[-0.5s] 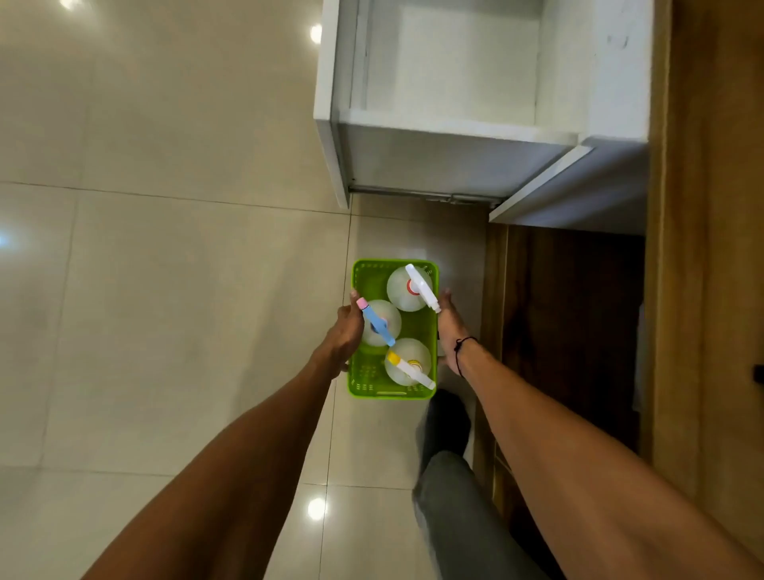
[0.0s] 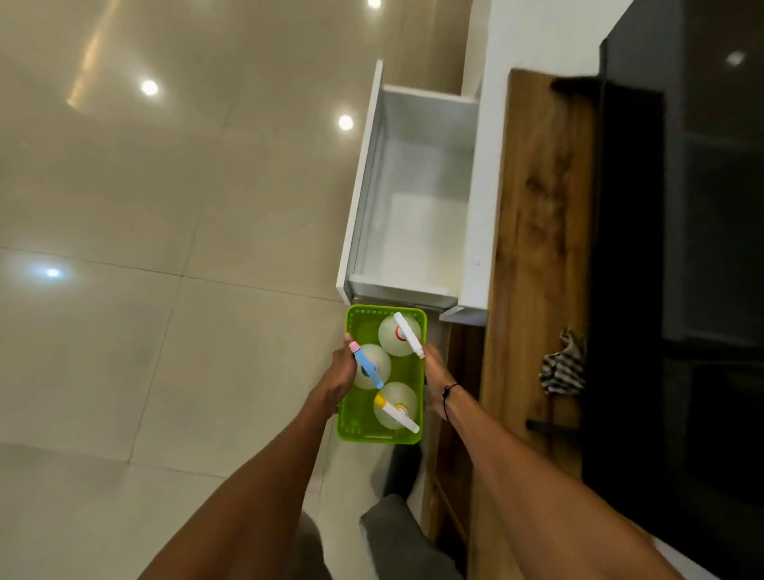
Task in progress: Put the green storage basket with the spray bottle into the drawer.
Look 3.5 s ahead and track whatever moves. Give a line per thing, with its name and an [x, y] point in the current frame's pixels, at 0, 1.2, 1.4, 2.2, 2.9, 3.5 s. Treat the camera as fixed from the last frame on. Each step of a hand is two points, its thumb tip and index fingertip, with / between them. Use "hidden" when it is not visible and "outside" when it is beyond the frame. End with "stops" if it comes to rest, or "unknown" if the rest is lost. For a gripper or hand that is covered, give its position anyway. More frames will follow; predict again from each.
green basket with spray bottles: [383, 373] [417, 204] [415, 213] stops
white drawer: [412, 194] [412, 194] [412, 194] [412, 194] [418, 203] [441, 204]
left hand: [345, 333]/[374, 364] [385, 171]/[394, 199] [384, 187]/[393, 210] [387, 174]/[396, 197] [367, 209]/[359, 205] [410, 228]/[407, 223]
right hand: [407, 336]/[398, 347] [462, 172]/[450, 197] [457, 182]/[447, 204] [457, 190]/[446, 209] [438, 266]/[420, 273] [460, 309]/[444, 316]

